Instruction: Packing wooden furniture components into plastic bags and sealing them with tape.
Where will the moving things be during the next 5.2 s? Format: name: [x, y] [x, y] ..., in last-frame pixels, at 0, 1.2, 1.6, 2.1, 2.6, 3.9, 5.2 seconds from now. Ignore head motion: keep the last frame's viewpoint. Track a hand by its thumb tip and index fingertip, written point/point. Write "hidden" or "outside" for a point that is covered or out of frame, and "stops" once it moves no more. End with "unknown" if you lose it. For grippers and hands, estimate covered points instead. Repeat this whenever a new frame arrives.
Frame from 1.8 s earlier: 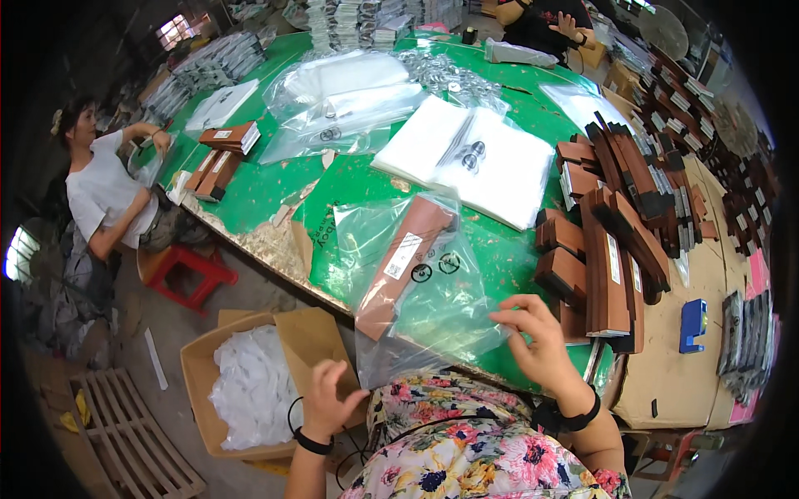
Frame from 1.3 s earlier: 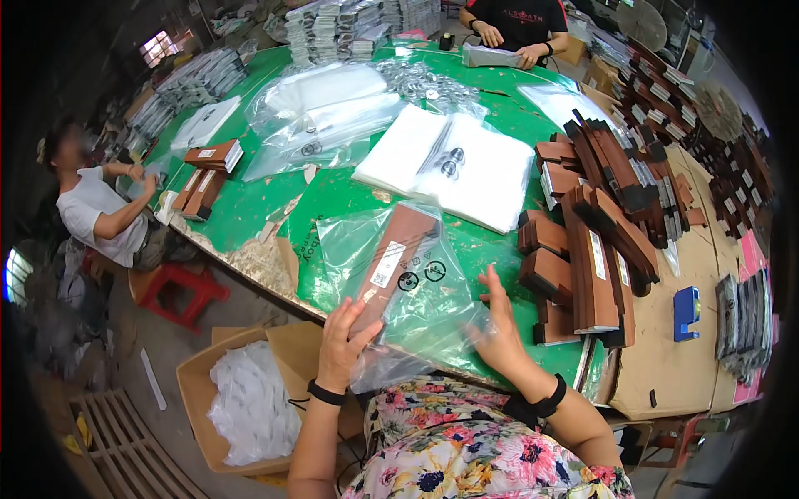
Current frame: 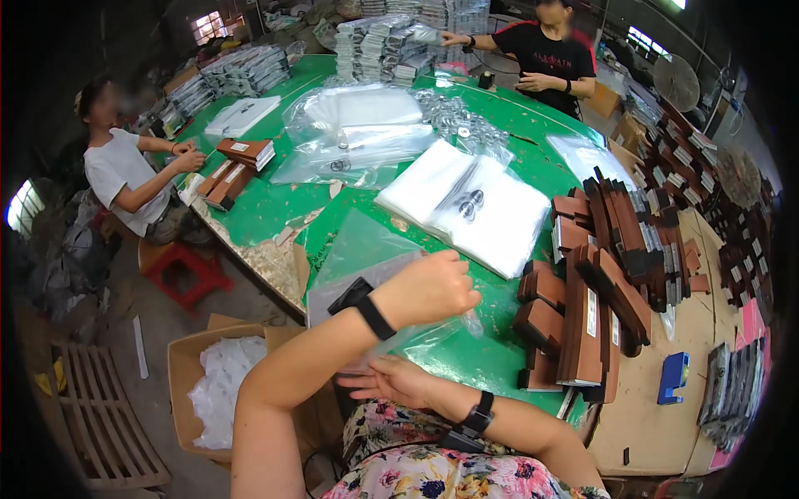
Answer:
clear plastic bag: [378, 268] [378, 302] stops
left hand: [457, 301]/[451, 297] [351, 468]/[355, 470] [348, 463]/[347, 464] [320, 456]/[318, 450] [311, 492]/[310, 480] [329, 440]/[329, 432] [352, 419]/[347, 417]
right hand: [365, 353]/[340, 356] [507, 459]/[504, 452] [511, 465]/[509, 461] [488, 471]/[486, 467] [462, 480]/[461, 478] [449, 458]/[454, 446] [394, 389]/[397, 390]

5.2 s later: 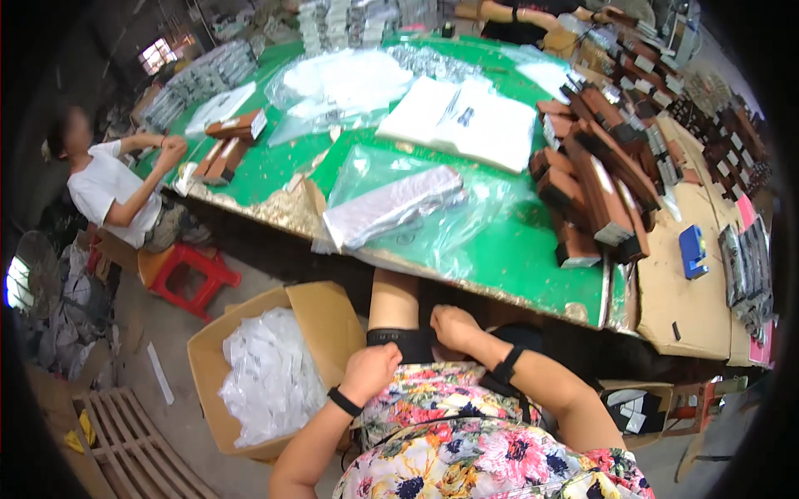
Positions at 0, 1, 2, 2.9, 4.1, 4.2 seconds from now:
brown wooden furniture component: [393, 206] [400, 196] [388, 210] [416, 217] stops
left hand: [399, 357]/[393, 358] [403, 275]/[396, 205] [412, 211]/[421, 188] [469, 283]/[485, 250] [473, 280]/[476, 246] [472, 281]/[475, 246]
right hand: [434, 320]/[436, 322] [479, 209]/[485, 193] [497, 203]/[502, 195] [504, 246]/[503, 227] [471, 251]/[477, 239] [471, 251]/[478, 239]

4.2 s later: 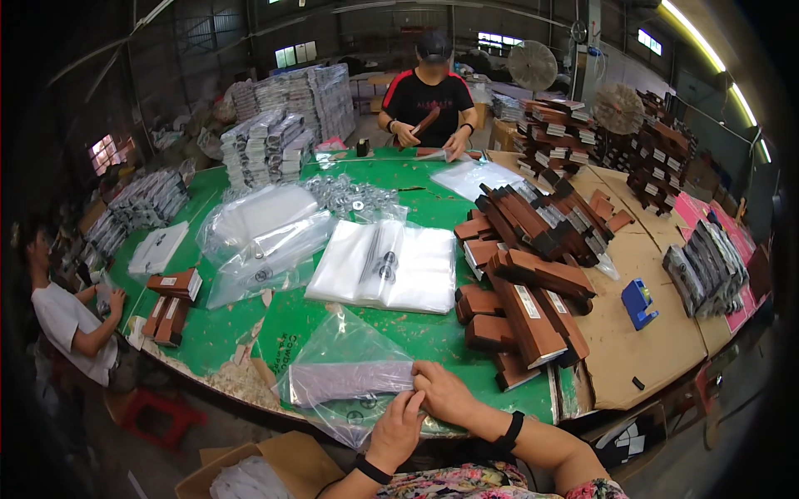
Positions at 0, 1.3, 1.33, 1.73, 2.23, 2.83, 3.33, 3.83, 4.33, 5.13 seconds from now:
brown wooden furniture component: [353, 380] [353, 382] [353, 382] [353, 382] [353, 382] [353, 382] [355, 384] [354, 385] [351, 392] [353, 402]
left hand: [424, 420]/[419, 395] [432, 421]/[413, 399] [428, 415]/[411, 400] [393, 397]/[390, 391] [400, 416]/[394, 404] [393, 414]/[390, 411] [382, 401]/[381, 401] [386, 417]/[388, 392] [389, 423]/[385, 411] [358, 396]/[345, 399]
right hand: [417, 395]/[420, 384] [422, 403]/[425, 398] [421, 404]/[425, 398] [427, 414]/[413, 397] [420, 416]/[413, 405] [422, 399]/[411, 391] [410, 409]/[400, 397] [414, 405]/[409, 402] [395, 410]/[394, 404] [387, 400]/[395, 391]

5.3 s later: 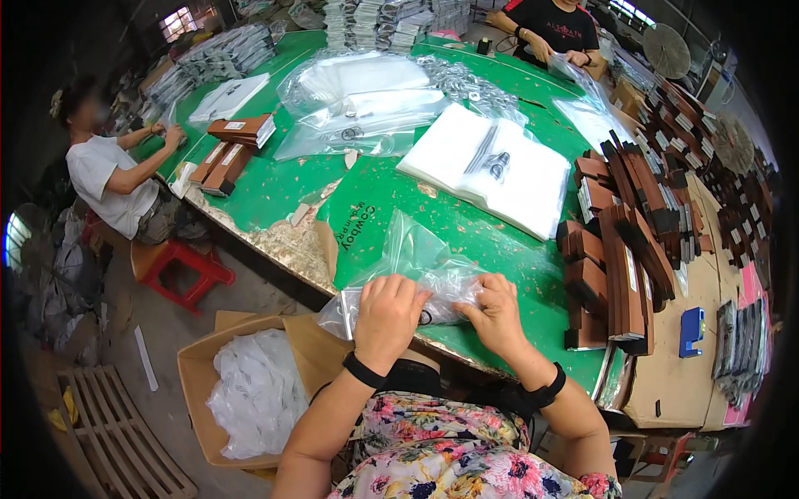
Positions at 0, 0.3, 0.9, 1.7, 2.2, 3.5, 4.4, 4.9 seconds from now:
clear plastic bag: [415, 284] [414, 285] [411, 294] [414, 283] [405, 289] [412, 287] [423, 292] [417, 303]
brown wooden furniture component: [421, 301] [422, 303] [410, 307] [412, 285] [406, 291] [413, 288] [424, 294] [421, 305]
left hand: [427, 297]/[411, 294] [427, 297]/[412, 286] [393, 261]/[372, 230] [420, 317]/[417, 301] [409, 313]/[402, 308] [409, 291]/[411, 287] [427, 296]/[416, 296] [444, 297]/[432, 299]
right hand: [456, 308]/[464, 299] [454, 284]/[462, 282] [458, 276]/[465, 281] [457, 296]/[457, 296] [447, 273]/[456, 278] [449, 265]/[463, 267] [456, 287]/[458, 280] [462, 291]/[466, 283]

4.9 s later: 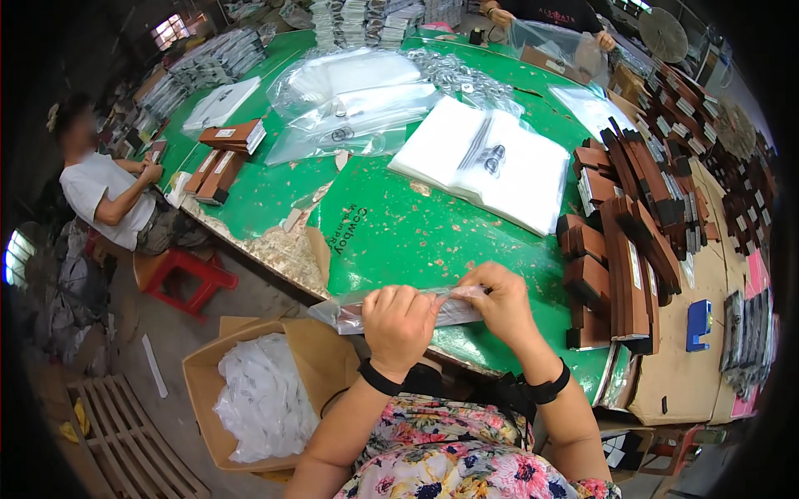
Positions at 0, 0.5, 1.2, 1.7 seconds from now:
clear plastic bag: [412, 307] [417, 308] [401, 322] [422, 328]
brown wooden furniture component: [416, 309] [417, 310] [404, 323] [425, 329]
left hand: [440, 300]/[428, 302] [436, 300]/[425, 308] [438, 325]/[429, 334] [443, 326]/[430, 314]
right hand: [459, 293]/[463, 284] [467, 304]/[476, 296] [454, 311]/[472, 312] [454, 325]/[463, 326]

